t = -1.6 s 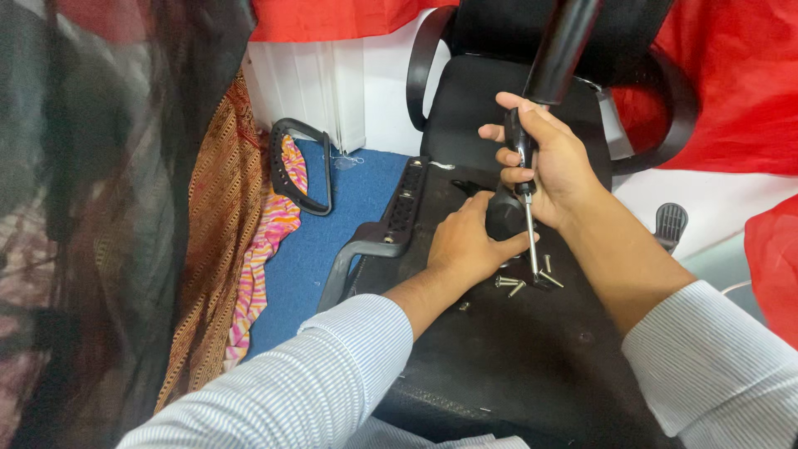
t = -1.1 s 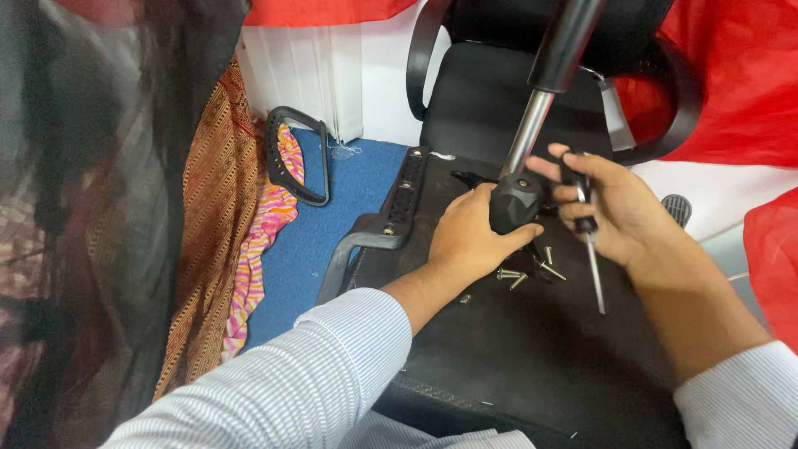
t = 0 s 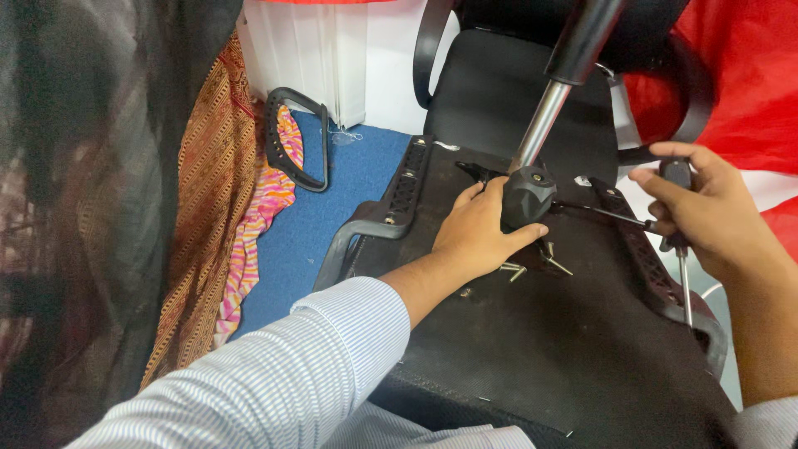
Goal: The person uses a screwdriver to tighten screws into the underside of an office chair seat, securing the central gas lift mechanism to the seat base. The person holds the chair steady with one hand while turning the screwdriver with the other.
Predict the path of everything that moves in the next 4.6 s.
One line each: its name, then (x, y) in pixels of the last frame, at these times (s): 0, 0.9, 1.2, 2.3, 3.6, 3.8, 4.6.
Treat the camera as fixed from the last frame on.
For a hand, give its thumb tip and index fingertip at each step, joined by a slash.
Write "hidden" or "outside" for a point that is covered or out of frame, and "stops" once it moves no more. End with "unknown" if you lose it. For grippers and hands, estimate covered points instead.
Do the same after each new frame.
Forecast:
black-handled screwdriver: (680, 237) (451, 110) (458, 119) (444, 121) stops
left hand: (545, 234)/(508, 182) (539, 234)/(510, 190) (538, 232)/(501, 183) (437, 140)/(438, 117) (441, 135)/(446, 115) (440, 134)/(444, 116) (444, 139)/(437, 120)
right hand: (637, 177)/(649, 157) (461, 90)/(475, 60) (462, 93)/(477, 72) (457, 86)/(457, 51) (472, 78)/(465, 54) (472, 79)/(465, 56) (470, 85)/(462, 53)

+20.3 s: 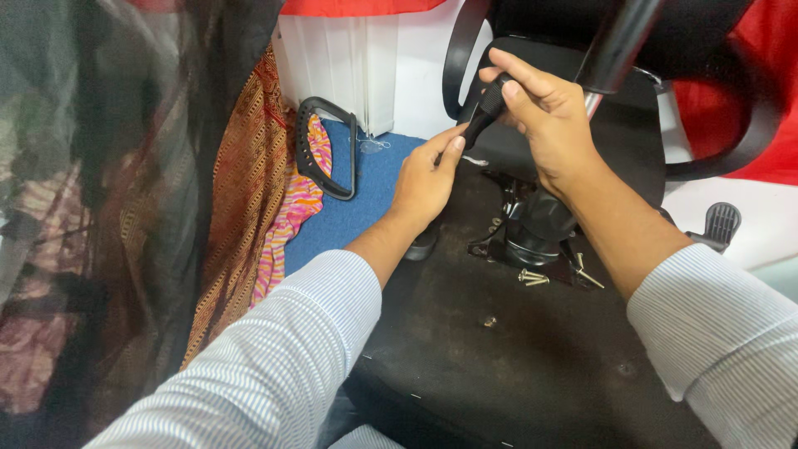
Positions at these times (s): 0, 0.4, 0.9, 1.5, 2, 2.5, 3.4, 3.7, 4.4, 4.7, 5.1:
left hand: (462, 144)/(464, 125) (471, 148)/(459, 133) (475, 153)/(456, 135) (467, 142)/(459, 125) (475, 145)/(462, 137) (478, 155)/(466, 141) (463, 149)/(465, 128) (472, 157)/(459, 139) (465, 148)/(461, 129) (467, 146)/(462, 131) (475, 153)/(466, 135)
right hand: (503, 87)/(494, 57) (499, 93)/(496, 54) (496, 97)/(494, 54) (497, 93)/(489, 59) (486, 104)/(483, 60) (490, 112)/(488, 73) (494, 103)/(486, 66) (499, 98)/(496, 57) (495, 107)/(489, 68) (501, 99)/(494, 63) (490, 100)/(491, 59)

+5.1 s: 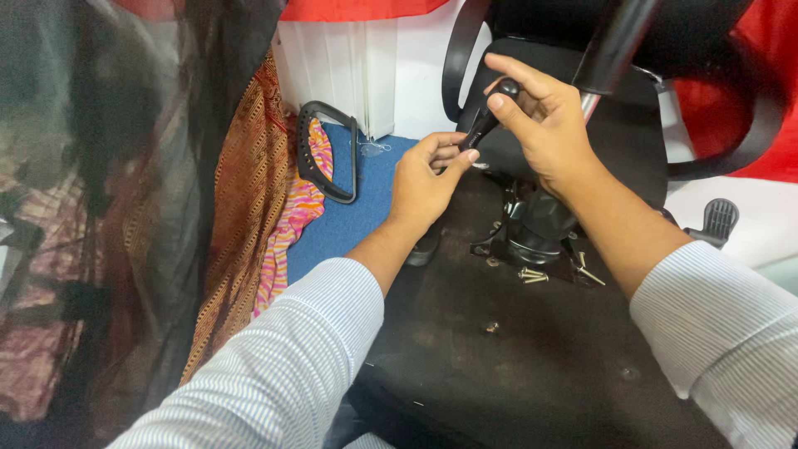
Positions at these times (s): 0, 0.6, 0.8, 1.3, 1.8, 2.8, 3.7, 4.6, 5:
left hand: (474, 153)/(465, 136) (470, 152)/(453, 132) (462, 148)/(462, 132) (461, 145)/(455, 124) (464, 149)/(456, 120) (465, 146)/(461, 125) (474, 148)/(463, 134) (476, 152)/(451, 139) (477, 152)/(462, 131)
right hand: (488, 101)/(487, 60) (492, 102)/(490, 62) (493, 103)/(484, 65) (494, 100)/(482, 65) (493, 97)/(486, 65) (496, 98)/(489, 66) (484, 106)/(489, 56) (484, 108)/(486, 59) (481, 117)/(480, 72)

